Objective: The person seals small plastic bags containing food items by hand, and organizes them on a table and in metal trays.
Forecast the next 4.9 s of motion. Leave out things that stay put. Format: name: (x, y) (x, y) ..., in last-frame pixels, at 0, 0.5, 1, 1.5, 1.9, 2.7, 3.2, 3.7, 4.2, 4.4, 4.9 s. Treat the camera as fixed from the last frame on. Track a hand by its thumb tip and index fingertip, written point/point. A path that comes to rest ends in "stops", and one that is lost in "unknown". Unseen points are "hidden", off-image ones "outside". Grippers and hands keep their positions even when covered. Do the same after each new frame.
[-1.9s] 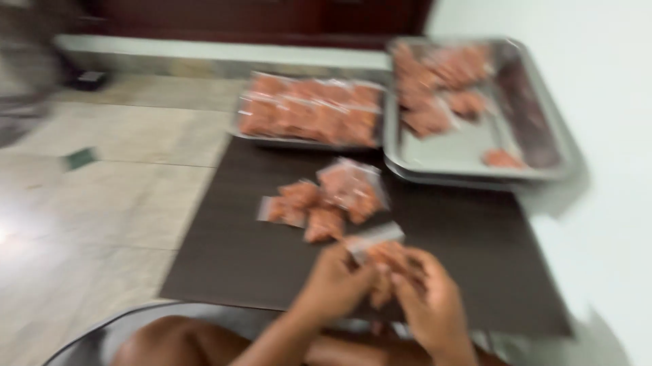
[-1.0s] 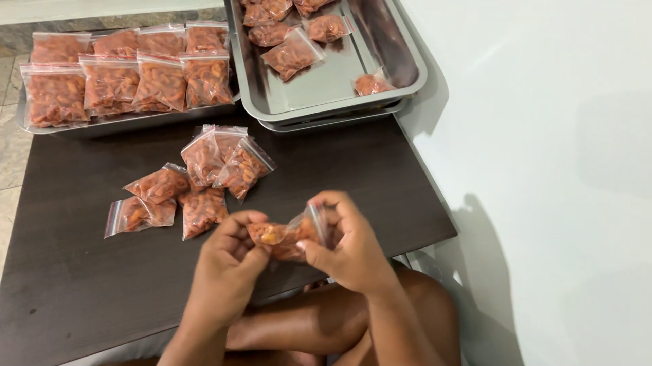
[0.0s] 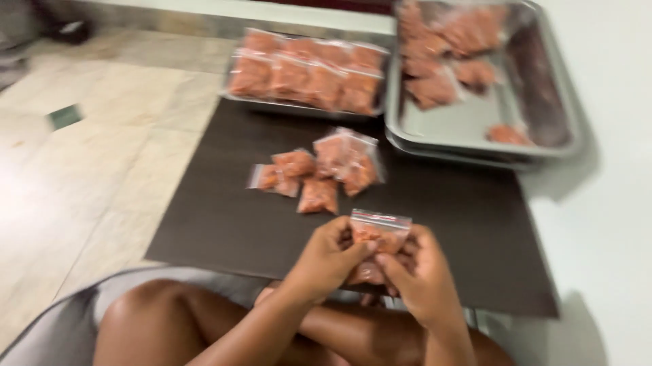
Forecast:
small zip bag of orange snacks: (376, 247) (393, 217) (411, 226) (418, 216) (419, 218) (384, 227) (428, 217) (436, 210) (466, 200) (468, 198) (479, 207)
small zip bag of orange snacks: (318, 195) (318, 195) (318, 195) (318, 195) (318, 195) (318, 195) (318, 195) (318, 195) (311, 207) (306, 212) (369, 232)
left hand: (373, 243)/(371, 233) (387, 214)/(382, 204) (400, 255)/(394, 237) (404, 237)/(404, 232) (411, 236)/(413, 228) (385, 237)/(387, 232) (349, 202)/(339, 201) (319, 223)/(315, 202) (320, 240)/(307, 203) (304, 233)/(295, 214) (345, 226)/(357, 224)
right hand: (379, 256)/(392, 234) (407, 229)/(425, 216) (415, 228)/(441, 211) (428, 217)/(410, 212) (414, 240)/(447, 197) (392, 249)/(419, 241) (429, 234)/(446, 231) (402, 249)/(411, 228) (447, 224)/(445, 221) (437, 224)/(443, 210) (370, 240)/(372, 240)

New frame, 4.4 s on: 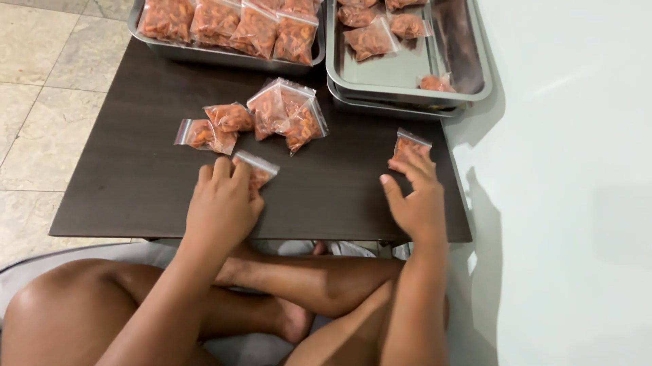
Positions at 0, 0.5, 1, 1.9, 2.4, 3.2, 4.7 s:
small zip bag of orange snacks: (255, 173) (321, 187) (325, 196) (317, 192) (302, 191) (302, 193) (427, 198)
small zip bag of orange snacks: (304, 127) (304, 127) (304, 127) (304, 127) (304, 127) (304, 127) (343, 170)
left hand: (254, 194)/(243, 175) (297, 181)/(309, 179) (326, 193)/(324, 191) (316, 187)/(308, 166) (295, 215)/(294, 201) (319, 201)/(316, 193) (331, 193)/(323, 174)
right hand: (383, 177)/(389, 165) (322, 193)/(323, 194) (328, 196)/(335, 205) (380, 176)/(388, 170) (412, 172)/(416, 162) (323, 207)/(335, 174) (350, 177)/(340, 179)

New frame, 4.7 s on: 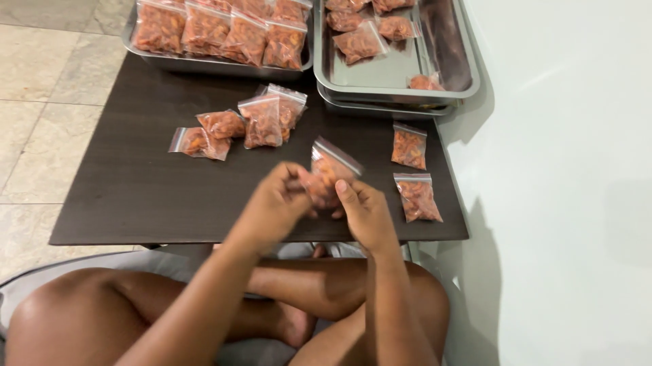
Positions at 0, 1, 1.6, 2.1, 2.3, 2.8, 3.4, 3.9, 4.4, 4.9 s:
small zip bag of orange snacks: (410, 146) (410, 146) (410, 146) (410, 146) (410, 146) (410, 146) (422, 140) (421, 138) (421, 136) (423, 144)
small zip bag of orange snacks: (418, 198) (418, 198) (418, 198) (418, 198) (418, 198) (424, 188) hidden hidden hidden (438, 201)
small zip bag of orange snacks: (331, 173) (313, 208) (329, 181) (362, 149) (366, 139) (382, 140) stops
small zip bag of orange snacks: (261, 122) (261, 122) (261, 122) (261, 119) (259, 116) (259, 147) (265, 169) (264, 166) (266, 167) (281, 183)
left hand: (319, 196)/(310, 177) (303, 201)/(306, 195) (289, 168)/(269, 133) (269, 174)/(261, 158) (272, 170)/(270, 138) (274, 190)/(268, 165) (267, 202)/(260, 180) (273, 201)/(268, 175) (274, 201)/(268, 176) (279, 200)/(270, 196)
right hand: (337, 180)/(328, 182) (321, 203)/(327, 193) (345, 182)/(368, 161) (330, 190)/(354, 162) (340, 174)/(366, 146) (404, 187)/(416, 184) (396, 165)/(407, 157) (394, 164)/(410, 150) (390, 159)/(395, 151) (343, 194)/(339, 195)

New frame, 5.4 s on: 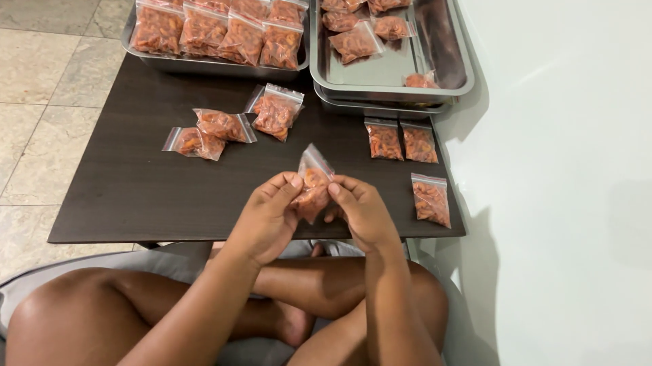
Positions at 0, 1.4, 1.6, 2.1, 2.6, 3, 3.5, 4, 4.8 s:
small zip bag of orange snacks: (312, 186) (323, 200) (315, 174) (378, 186) (375, 186) (384, 199) stops
small zip bag of orange snacks: (277, 112) (277, 112) (277, 112) (277, 112) (270, 101) (303, 158) (316, 183) (342, 141) (342, 141)
left hand: (301, 180)/(308, 185) (323, 207)/(327, 216) (314, 186)/(319, 201) (298, 144)/(277, 103) (278, 115)/(267, 88) (300, 162)/(309, 156) (305, 190)/(308, 180) (299, 183)/(285, 147) (317, 140)/(311, 128)
right hand: (330, 184)/(321, 180) (344, 178)/(350, 175) (339, 187)/(350, 167) (384, 197)/(392, 185) (358, 200)/(363, 196) (327, 176)/(324, 167) (318, 180)/(322, 176) (337, 177)/(383, 145) (437, 176)/(438, 160)

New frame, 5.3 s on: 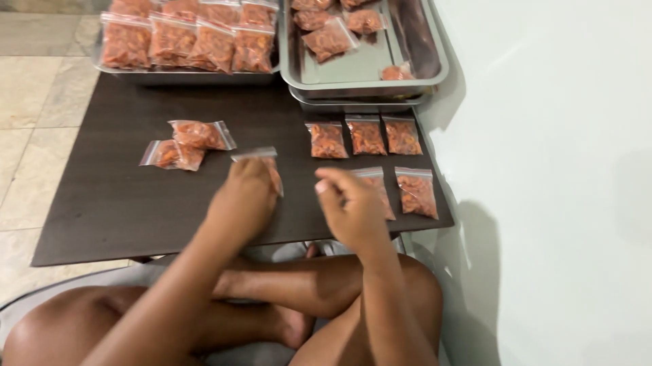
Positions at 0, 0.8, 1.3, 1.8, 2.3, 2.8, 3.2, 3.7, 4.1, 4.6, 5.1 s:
small zip bag of orange snacks: (262, 171) (264, 222) (299, 199) (318, 187) (310, 185) stops
small zip bag of orange snacks: (202, 134) (202, 134) (202, 134) (214, 134) (287, 158) (278, 205) (283, 207) (278, 159) (265, 132) stops
small zip bag of orange snacks: (172, 155) (172, 155) (172, 155) (172, 155) (172, 155) (172, 155) (172, 155) (172, 155) (172, 155) (178, 155) (278, 198)
left hand: (269, 180)/(266, 168) (273, 217)/(277, 210) (273, 192)/(273, 180) (206, 145)/(205, 123) (273, 160)/(282, 161) (281, 202)/(283, 198) (278, 212)/(285, 201) (268, 165)/(258, 148) (273, 167)/(276, 144) (181, 167)/(166, 155) (286, 203)/(284, 202)
right hand: (321, 188)/(318, 179) (279, 215)/(287, 210) (313, 193)/(321, 178) (319, 198)/(317, 194) (310, 191)/(308, 174) (297, 215)/(306, 183) (289, 225)/(296, 200) (327, 179)/(361, 150) (368, 169)/(395, 142) (353, 178)/(374, 150) (286, 222)/(292, 215)

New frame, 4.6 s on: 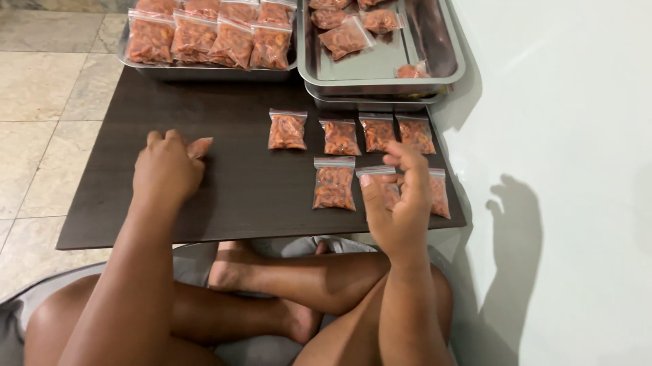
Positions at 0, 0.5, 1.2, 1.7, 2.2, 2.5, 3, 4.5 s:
small zip bag of orange snacks: (194, 148) (298, 191) (310, 202) (314, 201) (310, 200) (313, 200) (309, 207) (281, 176)
left hand: (196, 161)/(182, 149) (298, 198)/(296, 196) (305, 191)/(320, 177) (311, 205)/(314, 192) (313, 211)/(317, 204) (325, 229)/(322, 218) (306, 193)/(310, 192) (273, 318)/(272, 304)
right hand: (365, 176)/(387, 148) (297, 218)/(303, 211) (322, 207)/(323, 197) (318, 211)/(323, 205) (309, 202)/(318, 195) (315, 197)/(319, 196) (308, 207)/(314, 193) (266, 261)/(282, 252)

